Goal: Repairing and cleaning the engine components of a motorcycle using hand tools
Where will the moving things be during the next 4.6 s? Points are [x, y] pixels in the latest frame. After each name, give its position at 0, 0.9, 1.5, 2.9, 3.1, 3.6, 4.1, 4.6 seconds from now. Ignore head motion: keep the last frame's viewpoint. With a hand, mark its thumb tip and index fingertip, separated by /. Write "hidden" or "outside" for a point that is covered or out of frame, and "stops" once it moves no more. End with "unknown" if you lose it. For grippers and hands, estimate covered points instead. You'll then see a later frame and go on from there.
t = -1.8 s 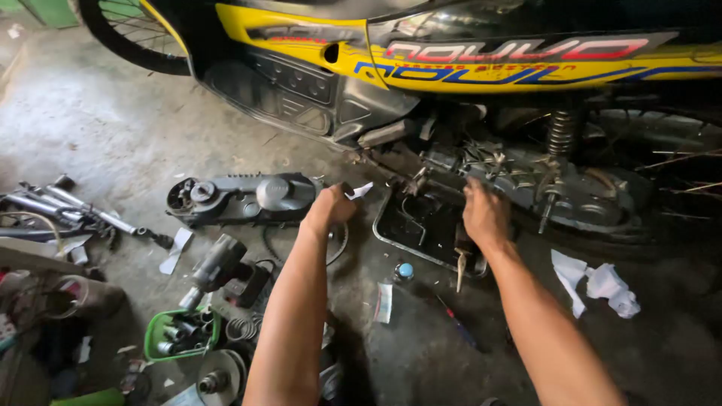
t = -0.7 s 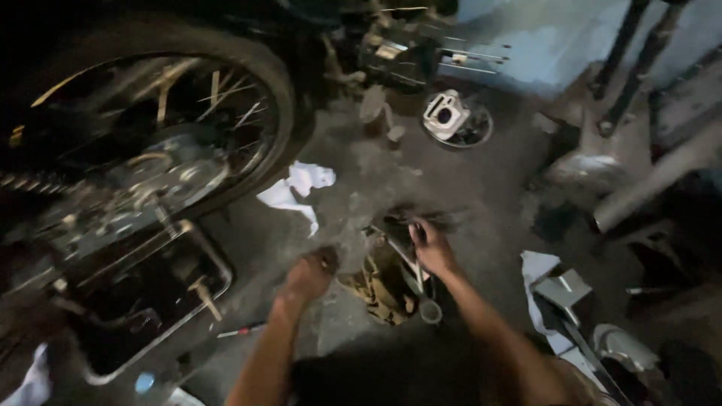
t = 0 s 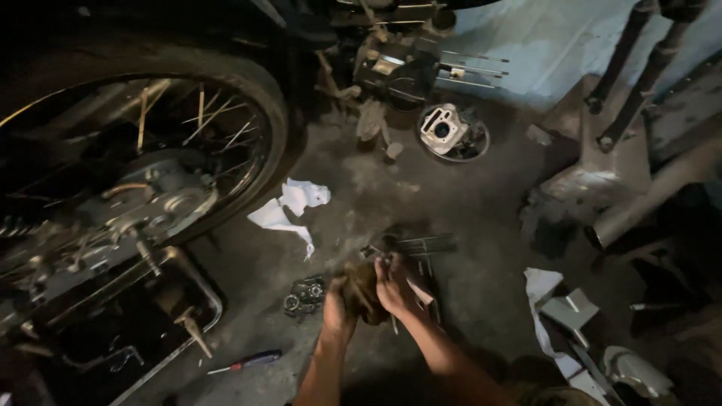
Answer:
white toothbrush: [390, 310] [352, 306] [374, 311] [388, 211] [352, 190] [349, 196] [327, 216] [321, 230]
dirty olive-brown rag: [363, 291] [346, 273] [349, 276] [352, 264] [296, 327] stops
torn white cloth scrap: [279, 221] [279, 221] [279, 221] [279, 221] [279, 221] [267, 203] [85, 338] [91, 332]
left hand: [342, 280]/[359, 273] [327, 258]/[341, 262] [361, 265]/[362, 259] [390, 282]/[391, 273] [363, 269]/[364, 257] [300, 243]/[295, 230] [290, 240]/[304, 239] [289, 249]/[292, 256]
right hand: [378, 261]/[384, 262] [366, 299]/[355, 286] [375, 296]/[373, 288] [387, 228]/[393, 225] [359, 202]/[364, 198] [340, 209]/[343, 202] [319, 242]/[322, 231] [320, 241]/[327, 234]

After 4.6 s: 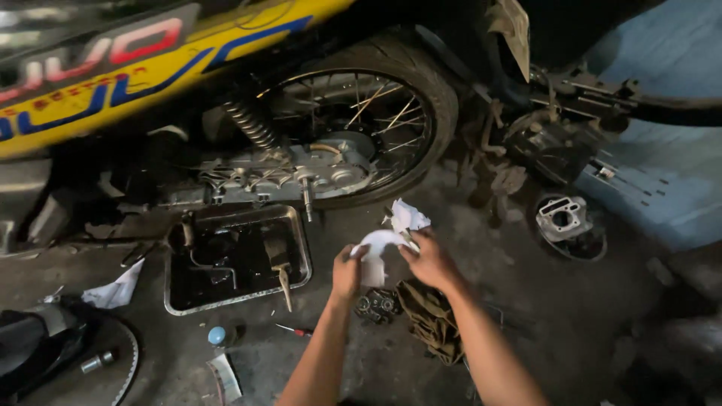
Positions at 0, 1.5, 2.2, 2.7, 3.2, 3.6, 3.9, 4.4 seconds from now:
white toothbrush: [406, 240] [377, 281] [375, 250] [362, 247] [413, 235] [430, 239] [433, 227] [378, 264]
torn white cloth scrap: [378, 248] [368, 260] [384, 251] [380, 251] [413, 253] [429, 267] [428, 269] [369, 233]
left hand: [374, 246]/[372, 254] [351, 243]/[357, 254] [362, 252]/[374, 251] [371, 238]/[377, 237] [407, 265]/[415, 267] [403, 281]/[397, 297] [396, 278]/[392, 292] [366, 242]/[363, 239]
right hand: [403, 250]/[409, 246] [380, 287]/[375, 280] [382, 271]/[385, 268] [395, 266]/[396, 259] [410, 240]/[401, 234] [439, 229]/[427, 230] [426, 242]/[416, 233] [391, 282]/[387, 269]

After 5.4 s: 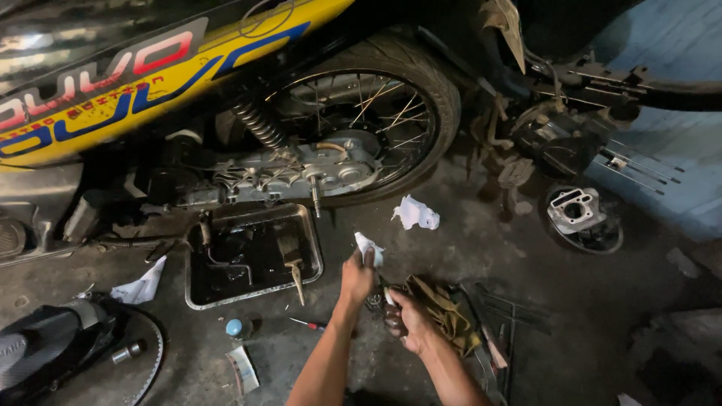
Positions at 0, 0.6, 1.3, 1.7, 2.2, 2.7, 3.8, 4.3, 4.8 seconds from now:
white toothbrush: [384, 289] [382, 289] [385, 294] [383, 283] [382, 285] [351, 270] [262, 186] [267, 186] [282, 176]
torn white cloth scrap: [369, 248] [359, 256] [364, 256] [363, 257] [357, 261] [331, 312] [111, 332] stops
clear plastic bottle with blue cap: [243, 327] [243, 327] [243, 327] [243, 327] [243, 327] [243, 327] hidden [225, 263] [186, 252]
left hand: [370, 252]/[370, 254] [370, 255]/[364, 274] [355, 253]/[366, 268] [369, 261]/[363, 273] [367, 266]/[363, 278] [341, 295]/[329, 296] [268, 293]/[271, 290] [256, 255]/[244, 241] [211, 222]/[216, 219]
right hand: [391, 293]/[390, 301] [391, 295]/[387, 302] [386, 293]/[388, 296] [390, 302]/[391, 287] [391, 300]/[390, 289] [364, 290]/[365, 280] [287, 203]/[275, 194] [286, 207]/[278, 191] [297, 195]/[296, 186]

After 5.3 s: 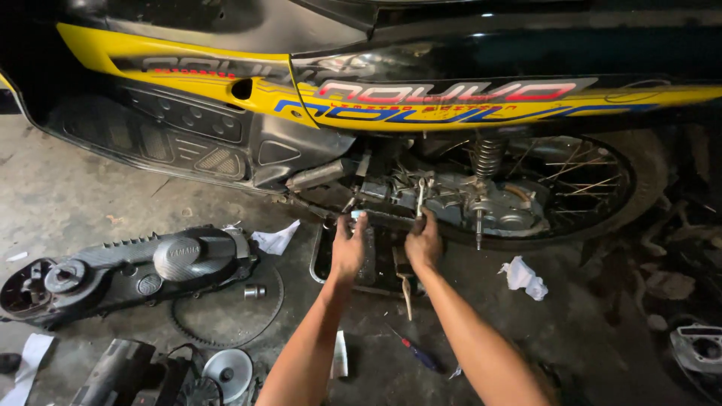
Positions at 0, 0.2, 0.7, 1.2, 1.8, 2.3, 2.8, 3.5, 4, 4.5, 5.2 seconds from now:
white toothbrush: [421, 201] [420, 197] [419, 194] [405, 191] [417, 191] [414, 196] [416, 195] [422, 199] [428, 204] [416, 205] [405, 196]
clear plastic bottle with blue cap: [358, 233] [360, 233] [377, 236] stops
left hand: [364, 210]/[358, 214] [380, 216]/[354, 213] [390, 245]/[375, 229] [383, 236]/[374, 223] [389, 237]/[377, 221] [394, 234]/[380, 222] [392, 236]/[380, 225] stops
right hand: [417, 222]/[419, 209] [417, 216]/[417, 207] [417, 215]/[418, 205] [412, 212]/[408, 204] [426, 211]/[423, 204] [423, 213]/[422, 207] [427, 210]/[426, 210] [435, 217]/[431, 219] [436, 223]/[432, 225] [429, 223]/[425, 224] [414, 214]/[412, 220]

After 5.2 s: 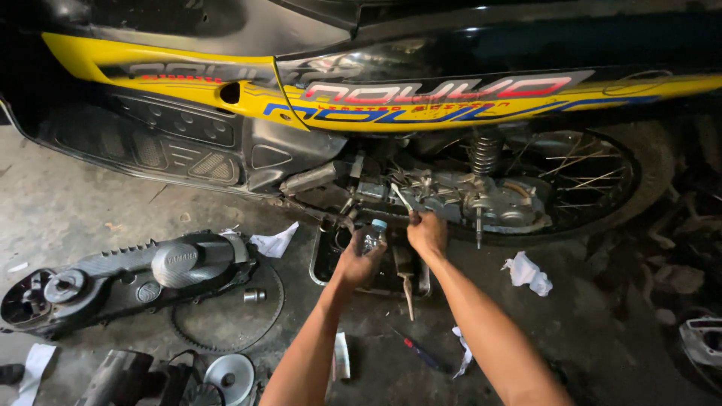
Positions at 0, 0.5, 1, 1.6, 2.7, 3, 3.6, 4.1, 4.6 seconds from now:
white toothbrush: [404, 201] [389, 202] [413, 218] [415, 220] [423, 199] [429, 199] [435, 199] [430, 194] [426, 190]
clear plastic bottle with blue cap: [371, 241] [367, 240] [380, 235] [383, 214] [394, 223] [396, 224] [397, 219] [399, 218] [395, 213]
left hand: [386, 244]/[374, 232] [381, 242]/[369, 230] [388, 239]/[380, 236] [385, 223]/[380, 228] [405, 226]/[392, 239] [399, 229]/[394, 238] [402, 223]/[395, 232] [409, 220]/[400, 232] [409, 219]/[397, 233]
right hand: [413, 219]/[411, 225] [395, 214]/[392, 221] [417, 236]/[413, 239] [419, 237]/[414, 241] [433, 222]/[429, 224] [438, 222]/[437, 221] [445, 215]/[447, 210] [448, 213]/[445, 206] [441, 208]/[438, 202]

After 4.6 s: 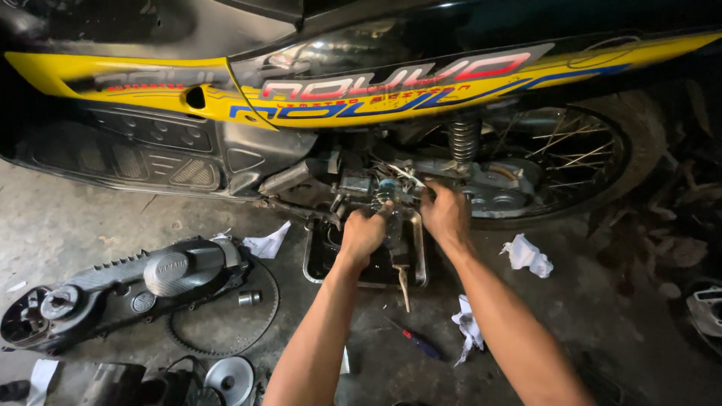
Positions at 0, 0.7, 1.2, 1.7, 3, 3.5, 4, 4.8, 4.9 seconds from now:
white toothbrush: [412, 178] [417, 182] [416, 187] [415, 184] [419, 179] [420, 180] [429, 179] [420, 177] [419, 178]
clear plastic bottle with blue cap: [380, 203] [383, 212] [385, 208] [389, 207] [380, 222] [382, 226] [382, 223] stops
left hand: [394, 208]/[385, 224] [396, 216]/[385, 227] [394, 212]/[387, 224] [400, 208]/[394, 221] [383, 209]/[377, 215] [389, 212]/[382, 213] [384, 211]/[379, 216] [382, 208]/[376, 209] [383, 208]/[376, 208]
right hand: [427, 195]/[424, 189] [435, 201]/[433, 197] [428, 205]/[428, 200] [428, 205]/[428, 198] [432, 198]/[431, 194] [436, 199]/[433, 197] [443, 197]/[443, 196] [436, 192]/[436, 188] [438, 191]/[439, 187]

